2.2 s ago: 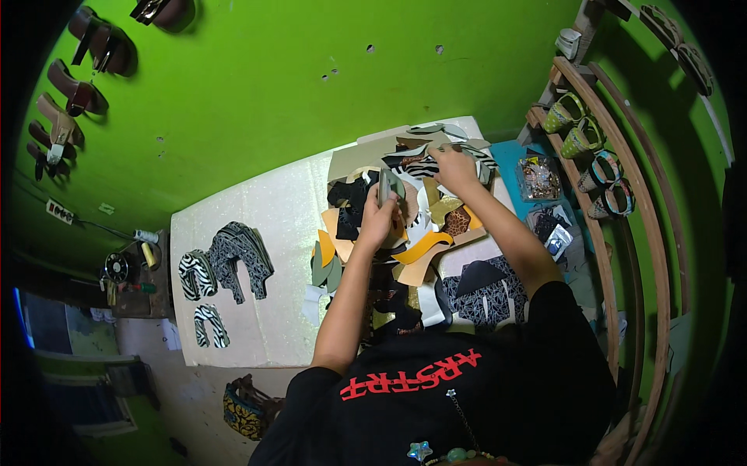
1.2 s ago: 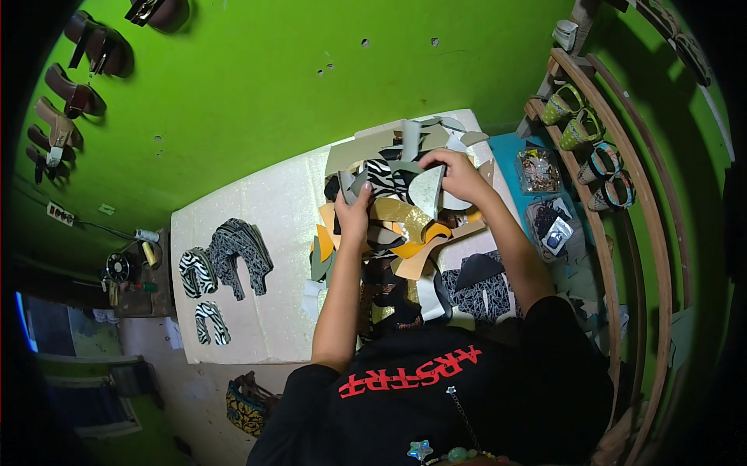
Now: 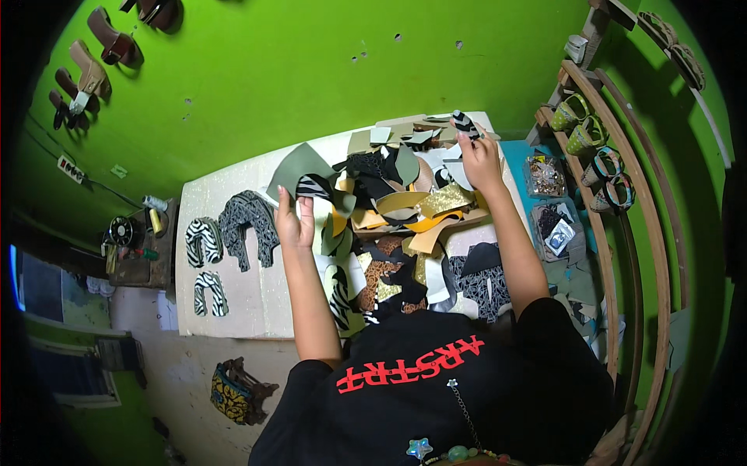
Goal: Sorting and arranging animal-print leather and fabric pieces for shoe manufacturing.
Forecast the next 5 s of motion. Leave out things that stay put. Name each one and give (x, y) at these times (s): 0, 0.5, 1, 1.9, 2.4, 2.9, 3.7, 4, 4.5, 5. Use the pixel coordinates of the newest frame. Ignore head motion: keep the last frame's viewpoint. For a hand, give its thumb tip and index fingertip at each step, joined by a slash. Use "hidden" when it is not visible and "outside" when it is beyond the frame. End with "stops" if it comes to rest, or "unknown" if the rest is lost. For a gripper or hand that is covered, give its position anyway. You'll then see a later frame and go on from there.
olive green U-shaped piece: (300, 167) (284, 212) (292, 238) (331, 242) (334, 249) (332, 250) (366, 273) (374, 271) (385, 267) (378, 272)
small zebra-print piece: (313, 188) (295, 239) (300, 274) (325, 258) (331, 268) (301, 257) (306, 217) (313, 222) (316, 233) (316, 233)
zebra-print U-shaped piece: (465, 125) (437, 102) (358, 191) (404, 258) (358, 229) (326, 233) (332, 229) stops
left hand: (280, 188)/(285, 182) (262, 232)/(273, 218) (268, 246)/(288, 233) (309, 249)/(316, 247) (330, 263)/(329, 249) (324, 264)/(318, 253) (316, 220)/(316, 219) (323, 228)/(309, 215) (337, 264)/(338, 263) (344, 277)/(345, 272)
right hand: (461, 136)/(463, 140) (429, 119)/(426, 115) (345, 224)/(336, 236) (408, 273)/(417, 277) (360, 247)/(369, 233) (344, 263)/(352, 253) (374, 268)/(371, 268) (376, 269)/(373, 267) (406, 266)/(418, 261) (362, 267)/(364, 262)

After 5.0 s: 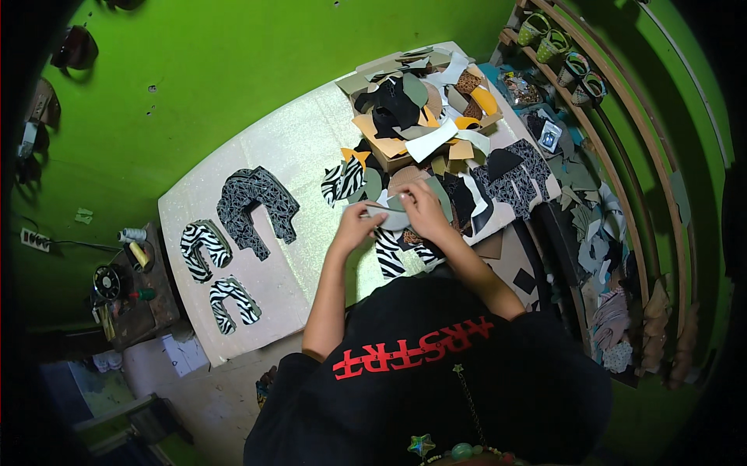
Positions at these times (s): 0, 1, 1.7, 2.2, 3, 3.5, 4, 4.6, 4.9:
olive green U-shaped piece: (420, 198) (420, 242) (346, 267) (277, 312) (220, 301) (215, 303) (209, 317) (227, 305) (227, 305)
left hand: (387, 216)/(383, 212) (399, 210)/(388, 177) (345, 280)/(331, 266) (299, 301)/(290, 290) (230, 306)/(231, 302) (232, 310)/(218, 304) (259, 289)/(241, 280) (357, 248)/(347, 229) (375, 209)/(373, 198)
right hand: (403, 198)/(402, 193) (411, 224)/(401, 203) (360, 253)/(359, 249) (294, 293)/(294, 290) (246, 291)/(251, 284) (249, 290)/(254, 278) (290, 267)/(296, 264) (394, 233)/(398, 224) (401, 238)/(403, 227)

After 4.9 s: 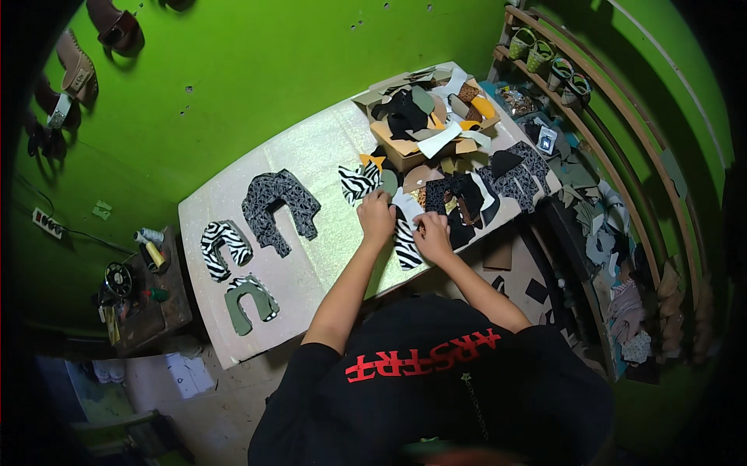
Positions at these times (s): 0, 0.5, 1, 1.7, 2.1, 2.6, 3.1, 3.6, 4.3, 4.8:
olive green crescent piece: (390, 181) (392, 178) (356, 221) (250, 281) (243, 285) stops
zebra-print U-shaped piece: (405, 241) (405, 241) (405, 241) (405, 241) (405, 241) (405, 241) (405, 241) (405, 241) (398, 224) (398, 229)
left hand: (391, 207)/(389, 198) (385, 188)/(384, 186) (350, 232)/(338, 219) (249, 290)/(247, 290) (243, 296)/(240, 296) (243, 297)/(240, 296) (248, 287)/(244, 282) (359, 252)/(362, 246) (400, 233)/(395, 233) (395, 217)/(389, 223)
right hand: (416, 234)/(418, 223) (414, 221)/(415, 211) (367, 224)/(364, 223) (264, 275)/(271, 275) (258, 280)/(266, 278) (261, 279)/(271, 274) (285, 271)/(289, 272) (390, 251)/(404, 233) (400, 248)/(406, 230) (409, 234)/(415, 219)

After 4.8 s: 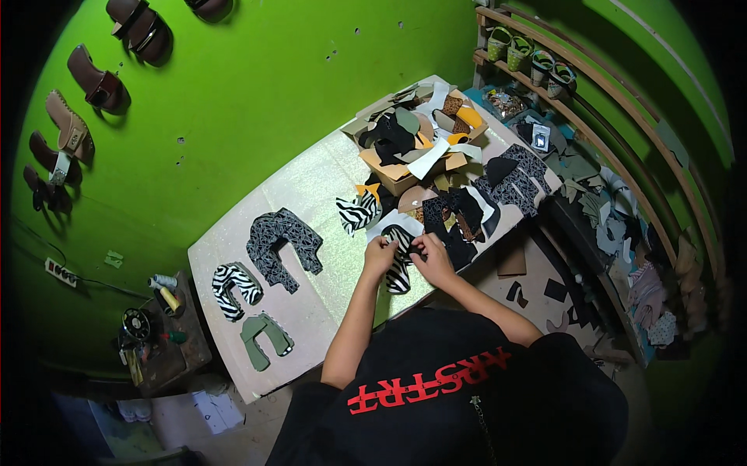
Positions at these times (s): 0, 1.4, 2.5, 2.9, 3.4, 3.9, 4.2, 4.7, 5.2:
zebra-print U-shaped piece: (399, 254) (341, 222) (258, 325) stops
white U-shaped piece: (393, 223) (393, 223) (393, 223) (393, 223) (393, 223) (387, 232) (419, 205) (424, 203) (429, 196)
left hand: (397, 242)/(391, 248) (311, 231)/(315, 228) (264, 357)/(265, 355) (260, 356)/(250, 355) (297, 302)/(295, 297) (369, 263)/(363, 253) (372, 246)/(363, 236) (366, 225)/(351, 213) (363, 222)/(343, 208)
right hand: (412, 257)/(415, 241) (419, 242)/(422, 220) (287, 325)/(287, 317) (292, 323)/(296, 313) (402, 222)/(410, 210) (406, 231)/(411, 222) (437, 202)/(441, 195) (440, 194)/(442, 183) (442, 139)/(440, 141)

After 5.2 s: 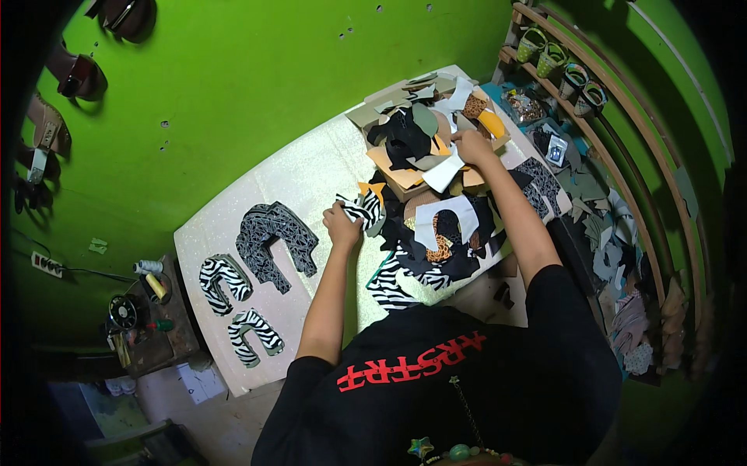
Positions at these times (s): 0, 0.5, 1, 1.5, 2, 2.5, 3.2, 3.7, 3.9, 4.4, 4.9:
white flared strip: (445, 170) (457, 184) (456, 178) stops
zebra-print U-shaped piece: hidden hidden hidden hidden hidden hidden (414, 91) (406, 95) (418, 103) (436, 111) (442, 102)
small white pointed piece: hidden hidden hidden hidden hidden hidden (407, 78) (406, 80) (403, 85) (427, 82) (410, 84)
white-backed zebra U-shaped piece: hidden hidden hidden hidden hidden hidden (457, 79) (455, 90) (448, 117) (427, 140) (427, 140)
left hand: (361, 221)/(341, 204) (380, 186)/(366, 169) (437, 153)/(435, 135) (433, 162)/(427, 144) (428, 161)/(424, 141) (426, 162)/(421, 141) (435, 128)/(416, 112) (416, 120)/(417, 117) (416, 117)/(418, 113) (424, 122)/(420, 109) (406, 102)/(404, 100)
right hand: (457, 141)/(453, 143) (452, 150)/(451, 141) (453, 151)/(448, 144) (437, 147)/(455, 132) (444, 155)/(443, 138) (449, 94)/(451, 89) (482, 65)/(463, 53) (493, 77)/(471, 70) (454, 102)/(450, 120) (459, 118)/(460, 97) (474, 95)/(472, 89)

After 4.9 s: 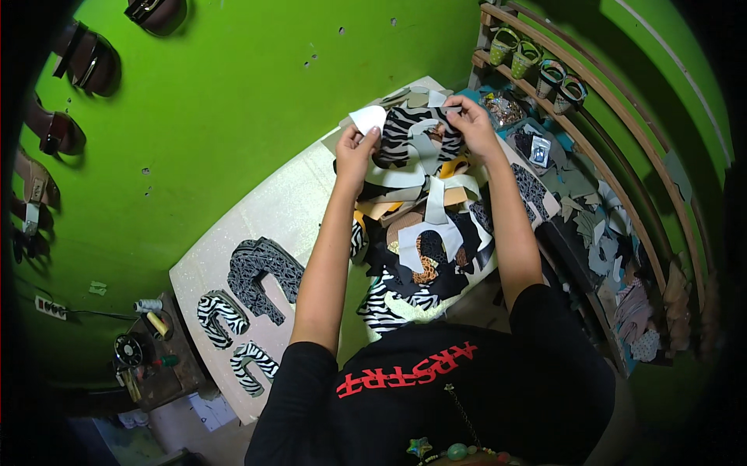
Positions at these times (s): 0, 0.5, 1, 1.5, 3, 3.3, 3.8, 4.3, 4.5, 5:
white U-shaped piece: (420, 232) (420, 232) (420, 232) (420, 232) (420, 232) (420, 232) (420, 232) (420, 232) (421, 231) (426, 212)
white flared strip: (435, 200) (435, 200) (435, 200) (447, 185) hidden hidden hidden hidden hidden hidden
zebra-print U-shaped piece: (411, 126) (453, 232) (442, 266) (442, 266) (442, 266) (442, 266) (442, 266) hidden hidden hidden
small white pointed piece: (369, 119) (341, 212) (340, 260) (329, 256) (329, 256) (329, 256) (334, 247) (334, 244) (334, 243) (323, 267)
white-backed zebra U-shaped piece: (399, 172) (399, 172) (399, 172) (399, 172) (381, 158) (383, 152) (405, 167) (428, 267) stops
left hand: (376, 129)/(374, 126) (338, 214)/(331, 213) (338, 257)/(332, 253) (327, 257)/(311, 252) (364, 192)/(357, 180) (358, 221)/(345, 205) (333, 262)/(323, 250) (332, 256)/(319, 248) (331, 251)/(324, 252) (326, 267)/(316, 263)
right hand: (445, 113)/(443, 107) (472, 208)/(463, 192) (445, 208)/(456, 196) (454, 180)/(459, 178) (397, 183)/(395, 170) (391, 180)/(391, 170) (442, 156)/(437, 142) (447, 233)/(456, 218) (439, 226)/(450, 212) (444, 200)/(446, 197)

